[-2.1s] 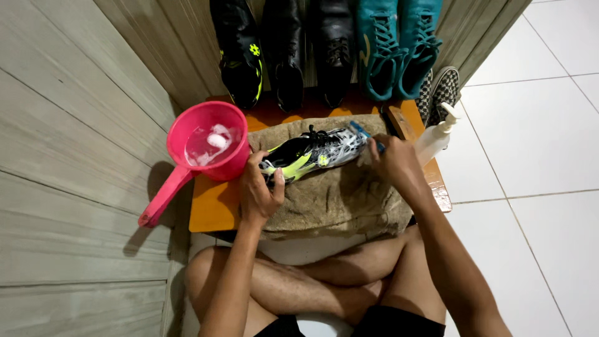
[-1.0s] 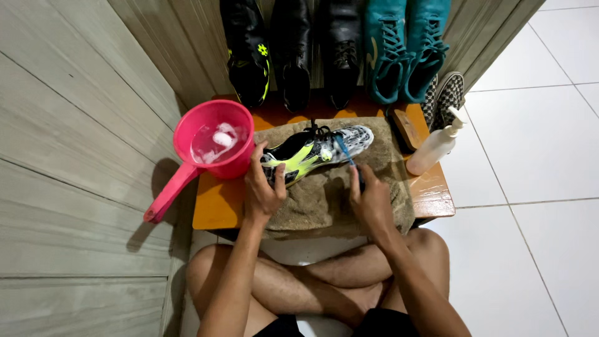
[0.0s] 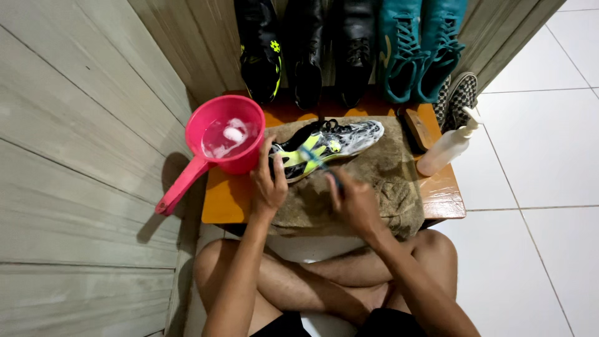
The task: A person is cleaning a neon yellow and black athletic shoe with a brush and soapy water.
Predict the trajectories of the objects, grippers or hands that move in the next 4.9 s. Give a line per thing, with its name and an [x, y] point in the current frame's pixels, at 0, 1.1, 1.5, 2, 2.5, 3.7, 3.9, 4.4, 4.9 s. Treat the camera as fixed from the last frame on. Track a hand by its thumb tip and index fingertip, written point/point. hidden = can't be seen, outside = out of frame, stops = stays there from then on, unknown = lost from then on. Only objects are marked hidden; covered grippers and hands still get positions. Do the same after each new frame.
blue toothbrush: [322, 166] [316, 170] [337, 156] [344, 156] [324, 164] [317, 184] [326, 177] [338, 150] [363, 151]
right hand: [321, 183]/[324, 181] [318, 187]/[319, 180] [337, 171]/[337, 166] [339, 175]/[340, 175] [323, 184]/[326, 182] [327, 197]/[331, 193] [332, 187]/[339, 186] [342, 162]/[341, 168] [356, 168]/[361, 173]

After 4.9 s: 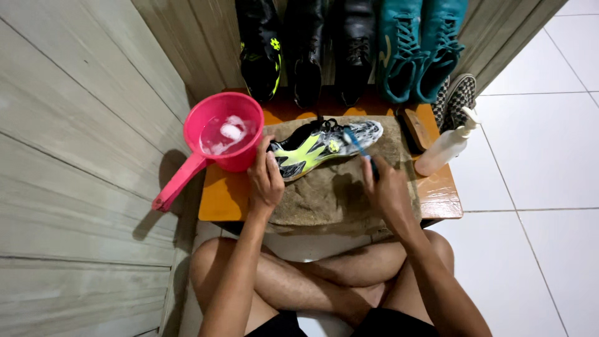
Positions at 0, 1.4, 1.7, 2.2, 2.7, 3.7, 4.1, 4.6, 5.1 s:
neon yellow and black soapy shoe: [324, 144] [324, 143] [323, 143] [325, 136] [317, 134] [323, 139] [325, 139] [324, 141] [331, 151]
blue toothbrush: [361, 151] [366, 161] [360, 160] [367, 151] [356, 149] [334, 161] [331, 168] [334, 158] [355, 152]
left hand: [267, 155]/[274, 137] [267, 152]/[273, 134] [265, 151]/[271, 133] [278, 144]/[282, 131] [271, 152]/[276, 142] [275, 155]/[280, 140] [275, 155]/[282, 139] [275, 155]/[283, 139] [297, 170]/[288, 144]
right hand: [354, 168]/[358, 172] [371, 170]/[371, 181] [356, 173]/[360, 181] [367, 163]/[368, 169] [351, 168]/[356, 173] [339, 169]/[342, 175] [335, 179]/[337, 186] [338, 171]/[343, 172] [351, 168]/[355, 172]

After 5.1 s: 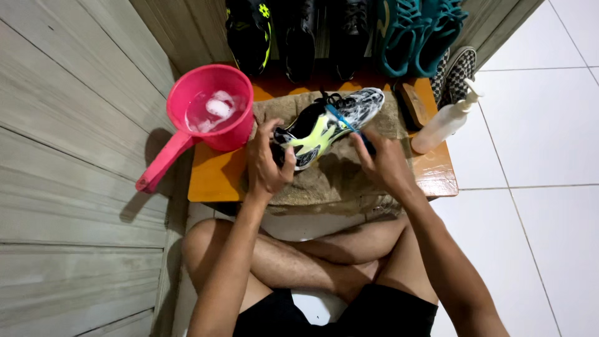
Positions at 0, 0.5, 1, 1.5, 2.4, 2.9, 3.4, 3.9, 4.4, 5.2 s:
neon yellow and black soapy shoe: [326, 126] [337, 129] [331, 126] [329, 127] [333, 124] [318, 134] [325, 128] [326, 127] [326, 123] [318, 108]
blue toothbrush: [350, 127] [360, 141] [378, 129] [386, 119] [230, 98] [249, 82] [300, 154] [299, 156] [348, 155] [328, 150]
left hand: [290, 147]/[279, 119] [301, 160]/[294, 142] [285, 153]/[283, 136] [268, 153]/[267, 125] [279, 161]/[273, 142] [269, 156]/[262, 129] [260, 154]/[281, 119] [261, 150]/[283, 123] [289, 132]/[282, 119] [273, 120]/[272, 120]
right hand: [346, 144]/[351, 148] [361, 156]/[366, 160] [370, 143]/[371, 152] [382, 133]/[383, 137] [229, 105]/[239, 99] [261, 96]/[262, 90] [315, 169]/[307, 159] [315, 171]/[305, 159] [349, 168]/[348, 163] [330, 165]/[327, 162]

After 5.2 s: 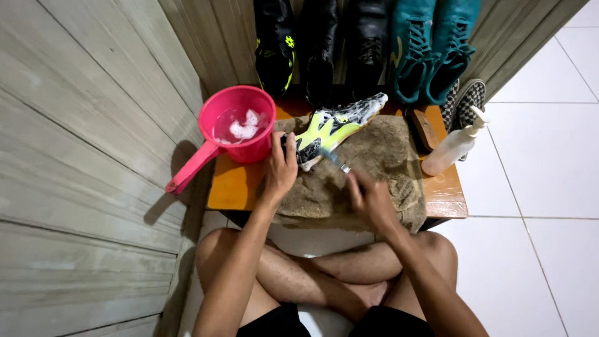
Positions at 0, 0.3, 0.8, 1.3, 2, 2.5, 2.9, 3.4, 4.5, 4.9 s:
neon yellow and black soapy shoe: [335, 128] [335, 128] [339, 134] [341, 140] [344, 147] [344, 149] [340, 148] [342, 148] [339, 145] [338, 143]
blue toothbrush: [343, 167] [336, 158] [337, 151] [383, 152] [390, 154] [390, 143] [388, 148] [397, 153] [394, 157] [399, 151]
left hand: [293, 137]/[291, 137] [290, 141]/[290, 138] [302, 156]/[299, 142] [305, 166]/[299, 147] [300, 153]/[301, 150] [304, 160]/[301, 157] [302, 152]/[298, 146] [303, 153]/[298, 144] [299, 143]/[294, 133] [298, 141]/[293, 133]
right hand: [344, 181]/[341, 178] [336, 172]/[335, 173] [345, 160]/[343, 161] [377, 162]/[372, 163] [393, 157]/[390, 162] [395, 144]/[392, 153] [391, 164]/[386, 149] [397, 158]/[398, 159] [396, 165]/[391, 170] [399, 165]/[397, 171]

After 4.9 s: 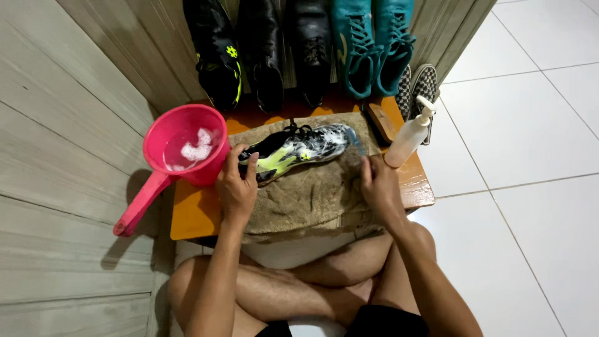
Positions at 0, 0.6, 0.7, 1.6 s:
blue toothbrush: [359, 147] [334, 161] [322, 166] [317, 163]
right hand: [361, 162]/[361, 167] [338, 173]/[340, 181] [325, 180]/[329, 189] [321, 176]/[322, 181]

